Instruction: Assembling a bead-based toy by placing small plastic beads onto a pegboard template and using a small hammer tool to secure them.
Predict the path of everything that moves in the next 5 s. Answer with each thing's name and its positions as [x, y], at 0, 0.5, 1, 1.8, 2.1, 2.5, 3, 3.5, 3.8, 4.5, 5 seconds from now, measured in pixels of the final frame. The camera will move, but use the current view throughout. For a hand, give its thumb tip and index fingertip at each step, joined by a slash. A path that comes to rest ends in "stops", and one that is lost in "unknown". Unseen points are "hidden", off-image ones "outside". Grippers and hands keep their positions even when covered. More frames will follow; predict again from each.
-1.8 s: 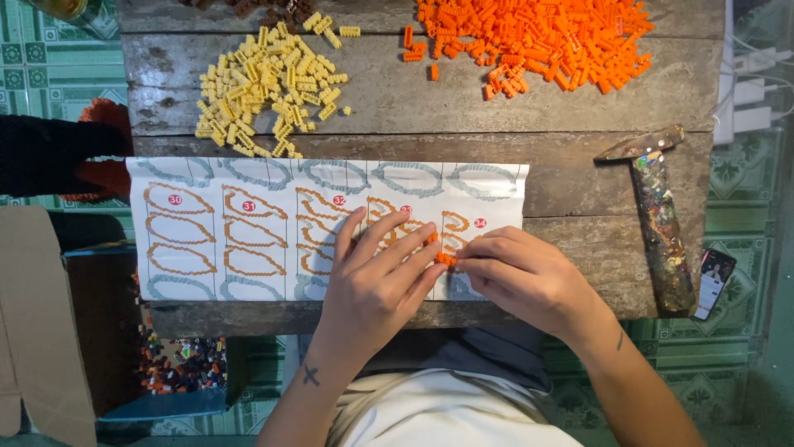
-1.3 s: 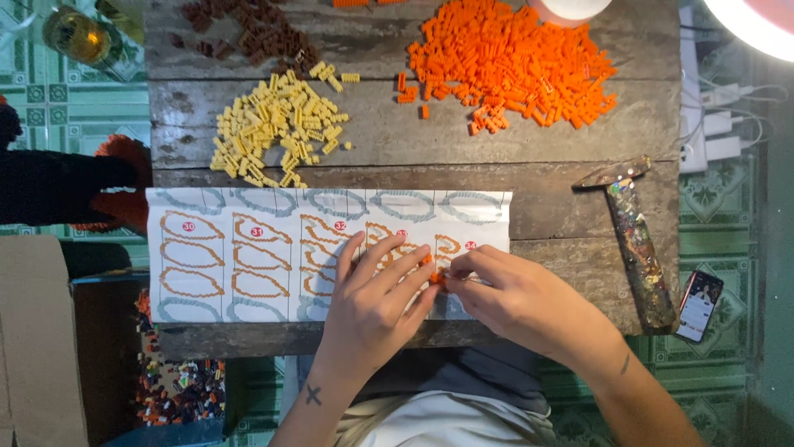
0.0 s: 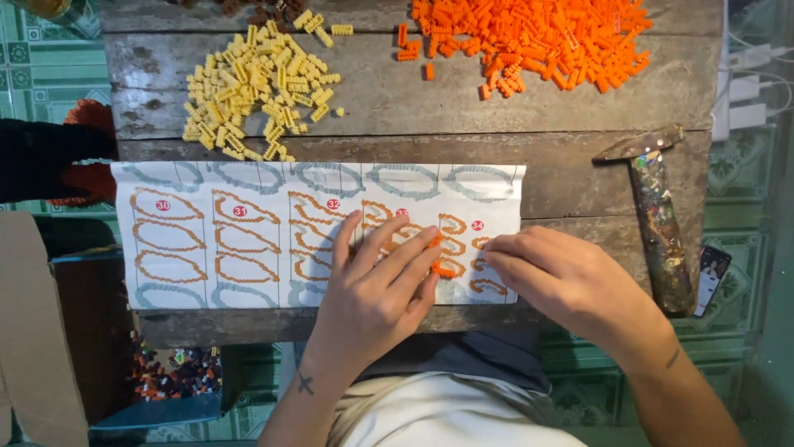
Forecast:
small orange brick: hidden hidden hidden hidden [494, 90] [482, 141] [467, 203] [452, 266] [452, 266] [450, 268] hidden
left hand: [432, 269]/[437, 250] [431, 271]/[441, 250] [434, 271]/[440, 249] [434, 275]/[438, 250] [435, 274]/[442, 256] [439, 271]/[441, 253] [439, 268]/[446, 263] [444, 271]/[445, 266] [444, 269]/[445, 266] [442, 274]/[443, 268] [440, 275]/[440, 271]
right hand: [498, 270]/[491, 255] [472, 281]/[475, 275] [463, 282]/[466, 278] [472, 249]/[463, 235] [501, 111]/[481, 98] [485, 220]/[482, 216] [490, 273]/[488, 260] [472, 279]/[467, 271] [464, 277]/[464, 271] [464, 275]/[466, 273] [472, 278]/[465, 273]

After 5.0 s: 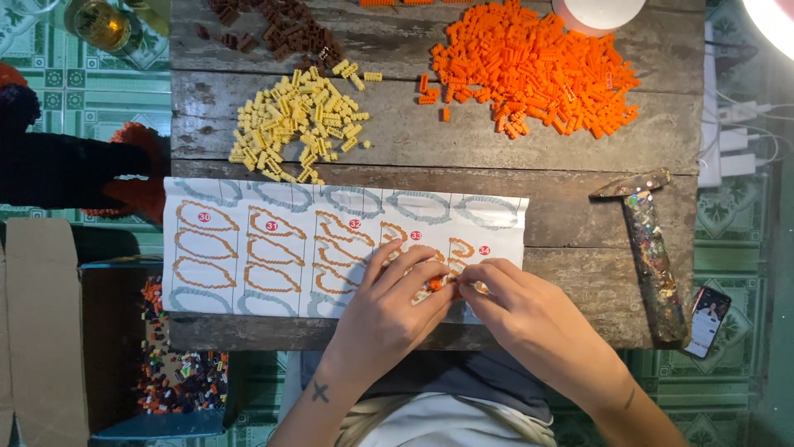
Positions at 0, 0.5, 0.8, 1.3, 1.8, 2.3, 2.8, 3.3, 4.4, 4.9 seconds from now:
curved orange brick assembly: [439, 283] [438, 285] [434, 282] [434, 279] [431, 270] stops
small orange brick: [445, 114] [446, 117] [460, 163] hidden hidden hidden [458, 273] [457, 272] hidden hidden
right hand: [478, 297]/[473, 292] [456, 129]/[465, 127] [468, 165]/[457, 158] [535, 286]/[540, 280] [510, 273]/[498, 263] [486, 281]/[487, 271] [467, 280]/[466, 275] [465, 280]/[464, 275] [468, 106]/[473, 96] [483, 192]/[489, 197]

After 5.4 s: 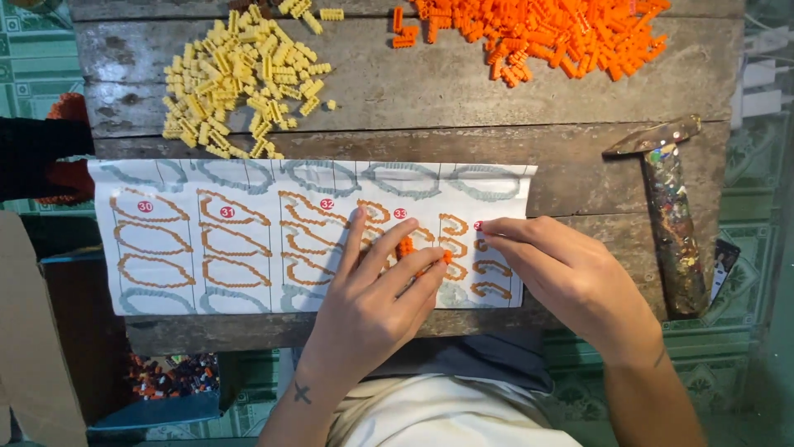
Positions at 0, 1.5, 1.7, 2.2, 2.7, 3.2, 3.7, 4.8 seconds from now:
curved orange brick assembly: [419, 252] [421, 252] [422, 253] [420, 260] [438, 261] [472, 257] [476, 265] [485, 278]
folded paper instruction sheet: [316, 237] [316, 237] [316, 237] [316, 237] [316, 237] [345, 244] [357, 237] [357, 237]
small orange brick: hidden [447, 260] [447, 261] [448, 265] [463, 274] [501, 262] [510, 257] [510, 257]
left hand: [432, 278]/[443, 270] [435, 278]/[443, 266] [436, 277]/[444, 265] [440, 281]/[444, 273] [443, 273]/[440, 261] [454, 283]/[461, 236] [411, 149]/[424, 131] [483, 274]/[470, 270]
right hand: [506, 256]/[495, 244] [459, 263]/[462, 260] [462, 266]/[464, 263] [468, 271]/[461, 253] [457, 271]/[471, 254] [500, 198]/[500, 194] [494, 67]/[497, 59] [517, 64]/[493, 41]

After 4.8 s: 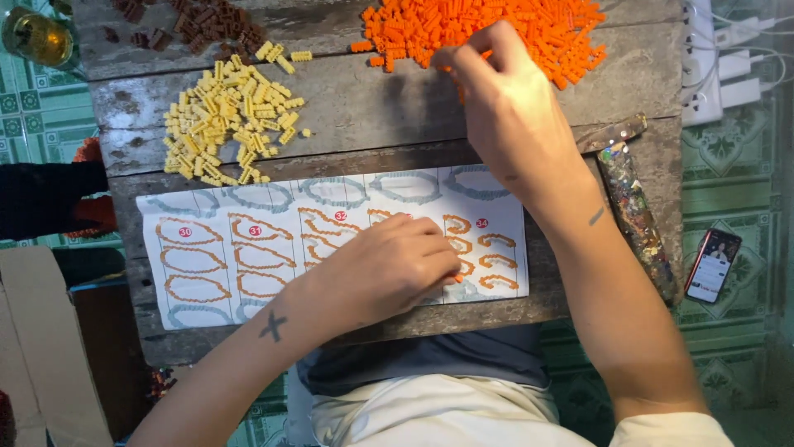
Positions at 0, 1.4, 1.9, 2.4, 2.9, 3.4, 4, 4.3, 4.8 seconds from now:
curved orange brick assembly: [457, 276] [424, 274] stops
small orange brick: hidden [401, 146] [402, 148] [419, 173] [438, 201] [398, 132] stops
left hand: [455, 273]/[443, 270] [396, 152]/[396, 145] [401, 155]/[400, 146] [398, 152]/[402, 143] [429, 212]/[439, 203] [398, 141]/[400, 118] [400, 145]/[402, 123] [400, 144]/[402, 128] [395, 137]/[400, 126]
right hand: [466, 80]/[440, 63] [441, 141]/[434, 138] [437, 140]/[433, 138] [439, 138]/[430, 138] [440, 137]/[431, 140] [441, 138]/[431, 139] [442, 133]/[434, 141] [445, 130]/[433, 138] [429, 136]/[420, 131]

